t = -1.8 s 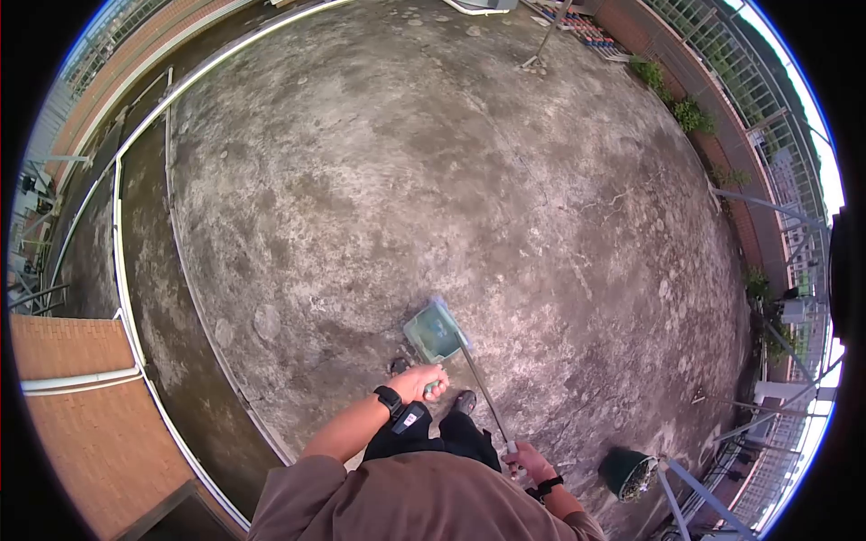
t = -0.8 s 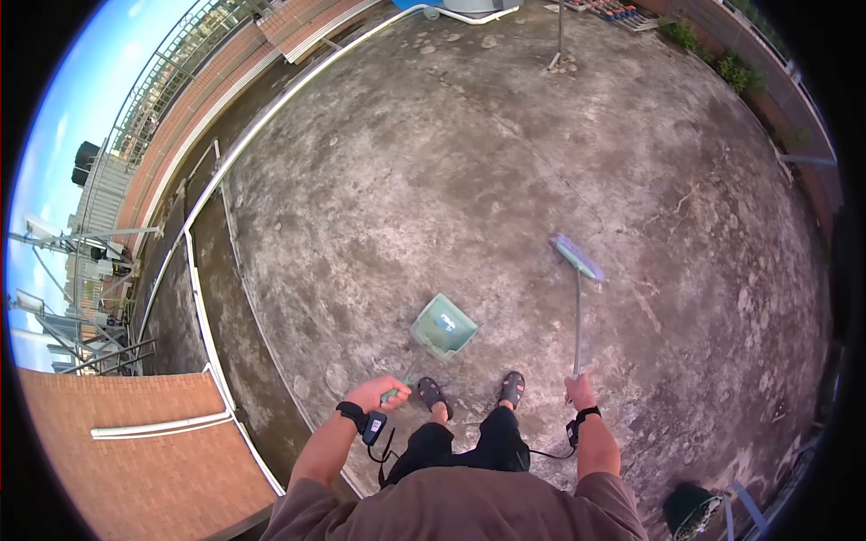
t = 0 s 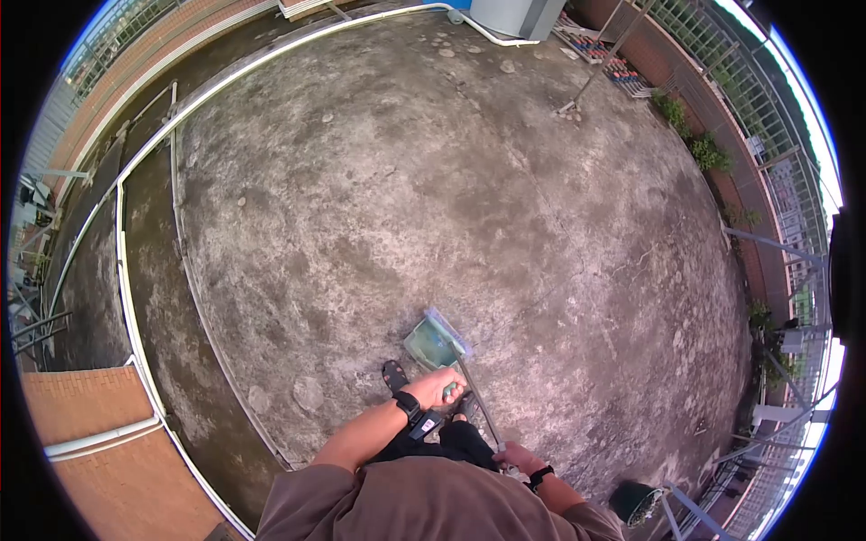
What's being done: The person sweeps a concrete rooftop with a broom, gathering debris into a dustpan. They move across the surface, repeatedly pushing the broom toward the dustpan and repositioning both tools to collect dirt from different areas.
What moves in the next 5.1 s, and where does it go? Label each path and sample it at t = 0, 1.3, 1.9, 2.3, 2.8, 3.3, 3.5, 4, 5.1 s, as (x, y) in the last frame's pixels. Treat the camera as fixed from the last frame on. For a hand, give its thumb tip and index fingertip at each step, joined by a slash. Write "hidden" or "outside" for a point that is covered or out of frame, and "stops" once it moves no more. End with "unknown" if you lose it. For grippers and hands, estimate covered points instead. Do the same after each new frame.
green long-handled dustpan: (433, 344) (415, 216) (341, 197) (339, 152) (349, 139) (304, 127) (283, 114) (271, 110) (309, 143)
broom with purple bristles: (448, 334) (493, 212) (372, 195) (440, 116) (400, 158) (352, 138) (374, 92) (341, 135) (446, 227)
left hand: (464, 382)/(458, 384) (389, 252)/(381, 252) (338, 231)/(329, 231) (310, 190)/(304, 190) (312, 166)/(306, 165) (284, 148)/(276, 149) (266, 140)/(260, 141) (258, 129)/(255, 131) (257, 151)/(252, 147)
right hand: (495, 460)/(499, 462) (462, 328)/(465, 335) (406, 301)/(412, 305) (437, 196)/(440, 200) (389, 269)/(400, 273) (351, 227)/(359, 230) (363, 156)/(367, 160) (312, 234)/(323, 229) (362, 277)/(358, 282)

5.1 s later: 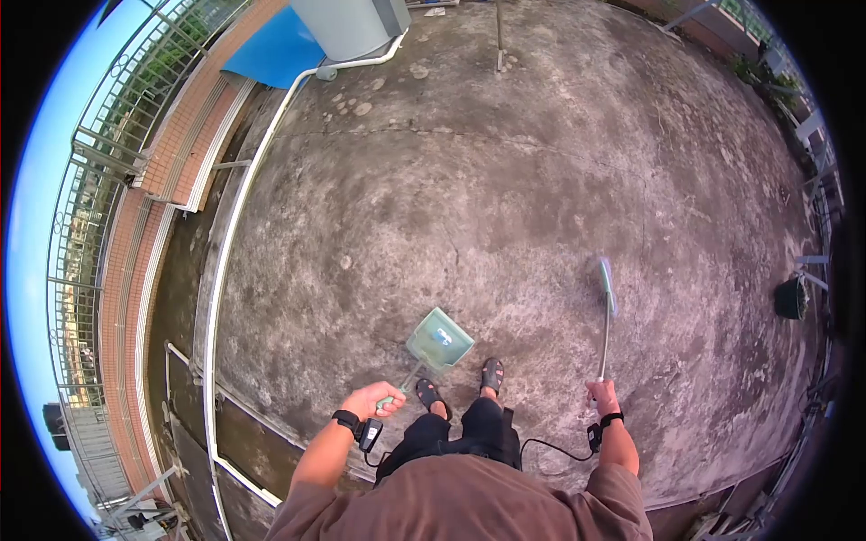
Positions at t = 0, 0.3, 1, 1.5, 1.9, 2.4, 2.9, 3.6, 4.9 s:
green long-handled dustpan: (438, 341) (426, 340) (326, 342) (281, 278) (269, 273) (246, 288) (228, 273) (225, 248) (198, 219)
broom with purple bristles: (606, 288) (561, 302) (353, 321) (364, 198) (390, 184) (286, 283) (284, 210) (266, 244) (262, 163)
left hand: (403, 397)/(395, 398) (394, 387)/(388, 388) (330, 382)/(326, 385) (279, 352)/(277, 355) (250, 339)/(252, 341) (248, 316)/(246, 319) (227, 307)/(224, 310) (217, 276)/(214, 279) (189, 245)/(187, 247)
right hand: (587, 384)/(589, 390) (515, 415)/(515, 417) (403, 446)/(411, 447) (403, 302)/(409, 301) (397, 278)/(400, 282) (298, 384)/(302, 388) (297, 298)/(302, 298) (272, 334)/(279, 336) (252, 229)/(251, 233)

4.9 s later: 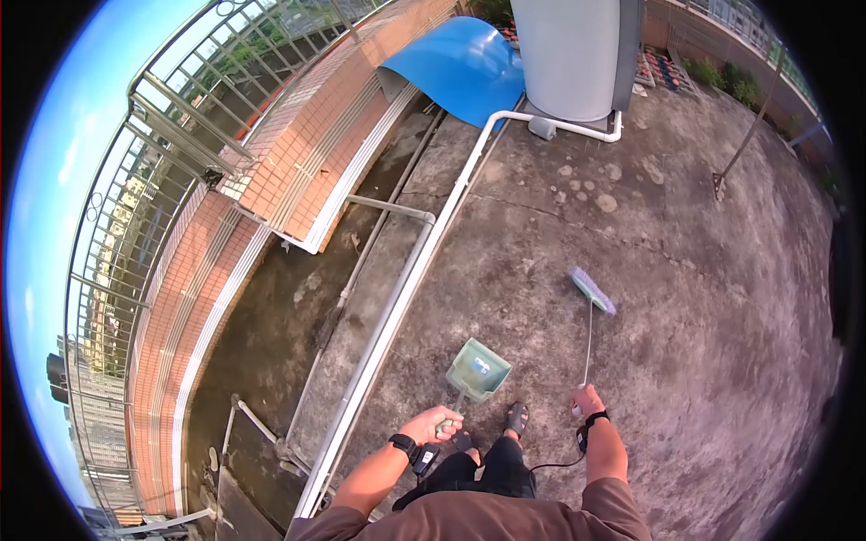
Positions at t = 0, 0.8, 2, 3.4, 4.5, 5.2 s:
green long-handled dustpan: (478, 371) (407, 338) (362, 304) (496, 228) (575, 245) (667, 362)
broom with purple bristles: (591, 292) (449, 288) (419, 305) (553, 235) (592, 260) (665, 458)
left hand: (459, 417)/(453, 421) (387, 370)/(381, 375) (344, 335)/(337, 338) (461, 246)/(456, 246) (536, 226)/(530, 223) (631, 327)/(630, 324)
right hand: (572, 397)/(572, 404) (480, 418)/(486, 420) (452, 445)/(461, 445) (517, 355)/(519, 359) (505, 332)/(506, 338) (602, 425)/(598, 431)

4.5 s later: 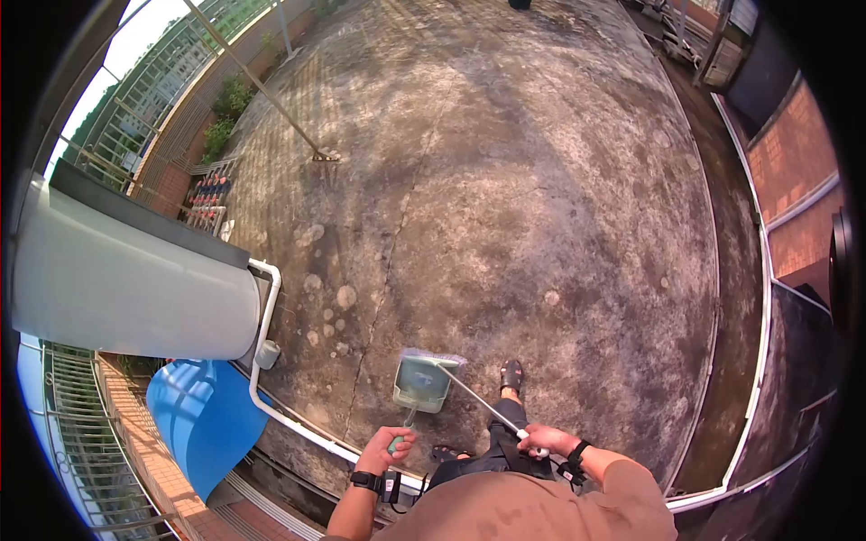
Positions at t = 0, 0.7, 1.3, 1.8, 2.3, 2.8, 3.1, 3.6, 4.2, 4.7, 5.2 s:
green long-handled dustpan: (422, 384) (538, 265) (519, 243) (616, 243) (653, 234) (652, 214) (689, 217) (722, 224) (702, 202) (671, 156) (652, 153)
broom with purple bristles: (433, 358) (614, 230) (533, 260) (689, 253) (643, 267) (671, 242) (721, 253) (744, 263) (698, 222) (703, 170) (653, 180)
left hand: (407, 430)/(405, 436) (510, 321)/(507, 323) (512, 275)/(505, 273) (583, 263)/(579, 262) (635, 251)/(633, 248) (643, 240)/(639, 236) (675, 233)/(672, 231) (713, 237)/(711, 236) (703, 229)/(701, 226) (686, 187)/(683, 184) (672, 181)/(669, 180)
right hand: (520, 446)/(524, 444) (592, 315)/(596, 316) (551, 403)/(557, 403) (661, 331)/(664, 337) (615, 383)/(616, 389) (664, 345)/(667, 351) (707, 322)/(709, 326) (718, 304)/(717, 305) (728, 315)/(731, 316) (702, 225)/(702, 227) (722, 258)/(723, 258)

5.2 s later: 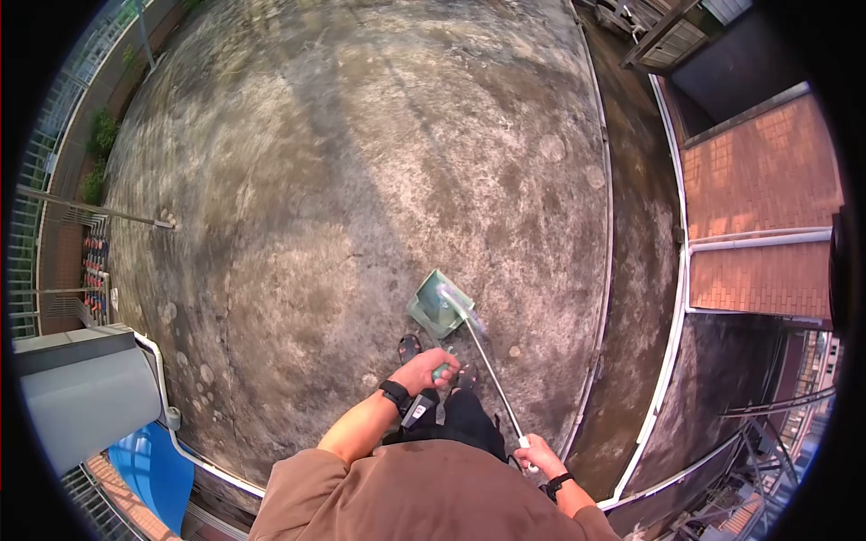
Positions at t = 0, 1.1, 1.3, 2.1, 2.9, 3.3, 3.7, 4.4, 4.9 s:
green long-handled dustpan: (440, 306) (413, 284) (390, 289) (286, 294) (276, 257) (273, 231) (251, 245) (183, 275) (173, 256)
broom with purple bristles: (460, 308) (432, 273) (415, 264) (354, 257) (294, 137) (316, 195) (272, 216) (238, 215) (188, 206)
left hand: (455, 363)/(449, 364) (428, 336)/(422, 340) (414, 336)/(406, 340) (323, 338)/(318, 342) (296, 307)/(298, 308) (284, 278)/(288, 280) (259, 281)/(257, 286) (203, 282)/(205, 284) (181, 272)/(180, 278)
right hand: (517, 452)/(523, 447) (540, 378)/(541, 374) (531, 365)/(534, 359) (460, 368)/(467, 367) (381, 182)/(386, 181) (432, 257)/(437, 252) (388, 233)/(392, 227) (324, 263)/(324, 264) (243, 201)/(248, 196)

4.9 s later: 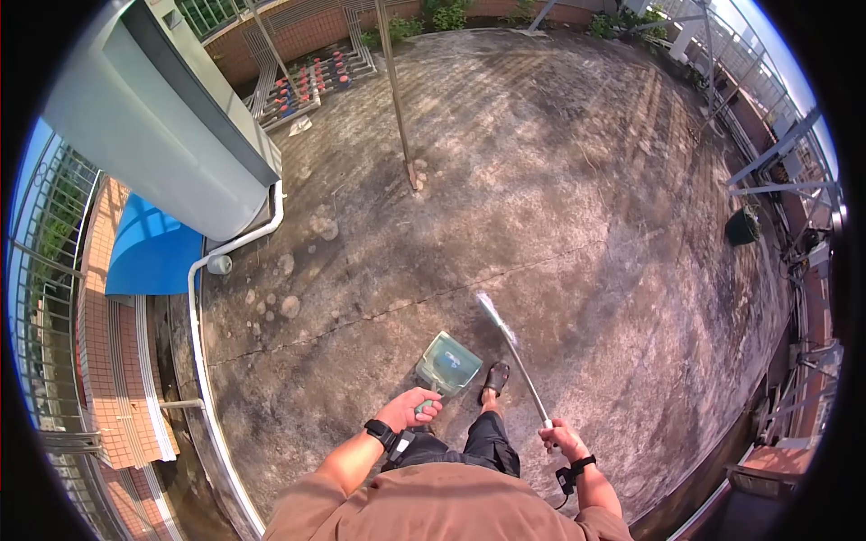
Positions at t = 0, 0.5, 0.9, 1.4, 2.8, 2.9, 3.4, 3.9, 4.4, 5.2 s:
green long-handled dustpan: (448, 365) (510, 285) (499, 275) (492, 243) (521, 163) (521, 162) (570, 179) (595, 193) (637, 208) (646, 209)
broom with purple bristles: (497, 321) (562, 228) (501, 284) (534, 219) (522, 178) (535, 166) (624, 190) (589, 200) (686, 271) (625, 242)
left hand: (439, 394)/(434, 399) (489, 326)/(494, 334) (479, 301)/(483, 311) (485, 274)/(478, 277) (504, 182)/(503, 184) (506, 182)/(504, 183) (544, 191)/(542, 192) (567, 190)/(565, 192) (610, 204)/(609, 203) (636, 213)/(635, 210)
right hand: (542, 430)/(547, 431) (558, 332)/(562, 330) (568, 400)/(569, 396) (570, 324)/(574, 324) (580, 282)/(583, 283) (577, 269)/(581, 272) (593, 245)/(597, 252) (607, 298)/(610, 301) (646, 313)/(647, 318) (582, 292)/(578, 298)

